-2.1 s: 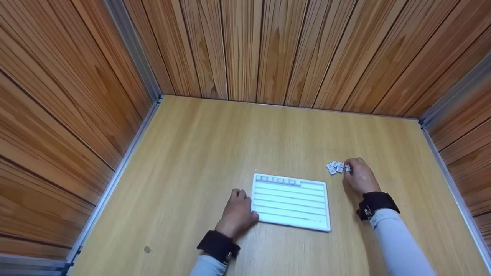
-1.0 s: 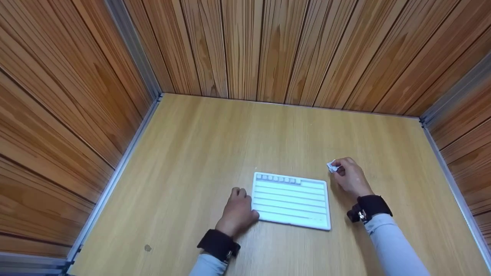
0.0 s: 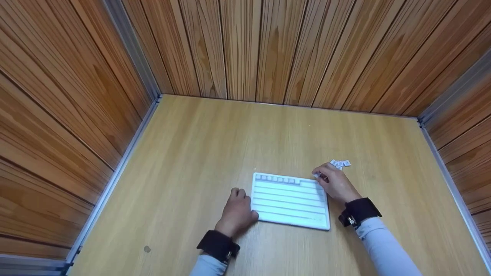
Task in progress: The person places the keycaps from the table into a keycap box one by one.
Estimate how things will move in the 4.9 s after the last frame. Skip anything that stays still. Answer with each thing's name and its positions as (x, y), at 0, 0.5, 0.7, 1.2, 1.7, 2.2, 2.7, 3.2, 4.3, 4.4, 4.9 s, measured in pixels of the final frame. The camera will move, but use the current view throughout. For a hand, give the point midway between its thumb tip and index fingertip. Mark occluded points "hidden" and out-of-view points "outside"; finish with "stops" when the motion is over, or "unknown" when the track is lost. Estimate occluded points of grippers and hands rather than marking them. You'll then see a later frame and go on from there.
small white keycap: (317, 176) (310, 178) (306, 180) stops
right hand: (318, 178) (311, 180) (309, 182) (306, 184) (306, 184) (305, 184) (308, 182) (320, 175) (334, 172) (334, 172) (333, 168)

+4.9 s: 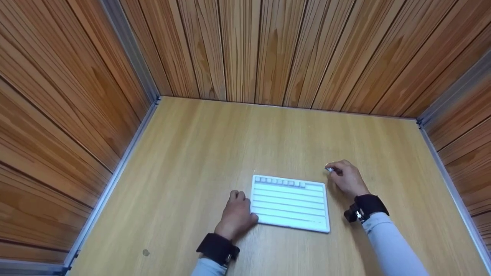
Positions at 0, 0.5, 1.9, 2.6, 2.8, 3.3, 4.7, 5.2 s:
small white keycap: (330, 169) (330, 171) (317, 178) (311, 183) stops
right hand: (333, 170) (333, 172) (319, 179) (313, 184) (312, 185) stops

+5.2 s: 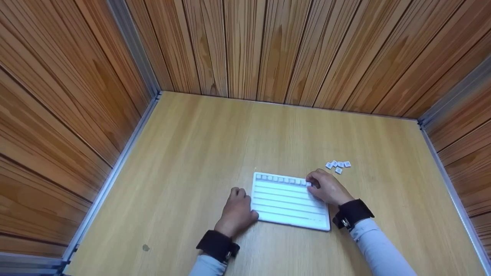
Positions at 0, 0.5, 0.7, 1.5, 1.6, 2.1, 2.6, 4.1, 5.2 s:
right hand: (311, 186) (315, 183) (317, 182) (326, 180) (327, 179) (332, 174) (339, 171) (343, 172) (335, 177)

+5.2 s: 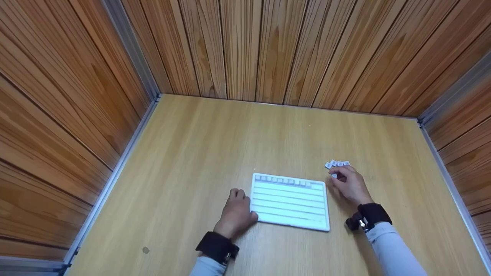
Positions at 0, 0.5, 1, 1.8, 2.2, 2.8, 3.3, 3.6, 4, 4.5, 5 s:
small white keycap: (335, 176) (329, 176) (322, 180) (314, 183) stops
right hand: (334, 177) (330, 175) (324, 180) (317, 185) (316, 186) (315, 186) (317, 183) (324, 177) (330, 175) (334, 172) (333, 169)

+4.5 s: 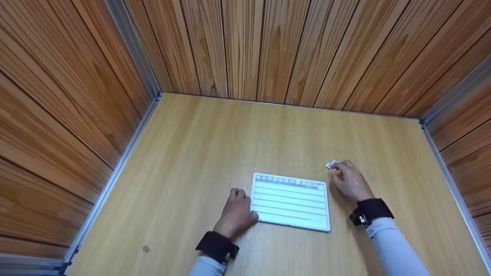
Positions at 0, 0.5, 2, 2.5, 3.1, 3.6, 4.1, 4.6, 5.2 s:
small white keycap: (329, 166) (329, 166) hidden (330, 166) (331, 171) (329, 173) (324, 181) (321, 184) (320, 185)

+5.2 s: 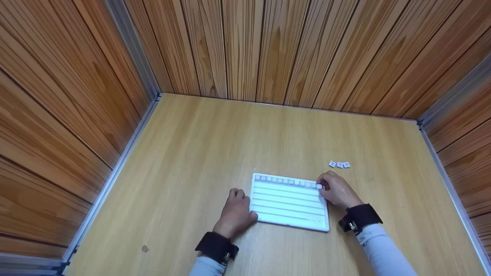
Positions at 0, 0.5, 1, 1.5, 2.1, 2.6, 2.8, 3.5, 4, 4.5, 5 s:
small white keycap: (332, 164) (332, 164) (332, 164) (332, 164) (332, 164) (332, 164) (332, 164) (332, 165) (331, 167) (331, 172) (321, 173)
right hand: (323, 188) (324, 185) (329, 178) (335, 174) (339, 169) (336, 165) (335, 164) (333, 167) (333, 169) (332, 173) (322, 174)

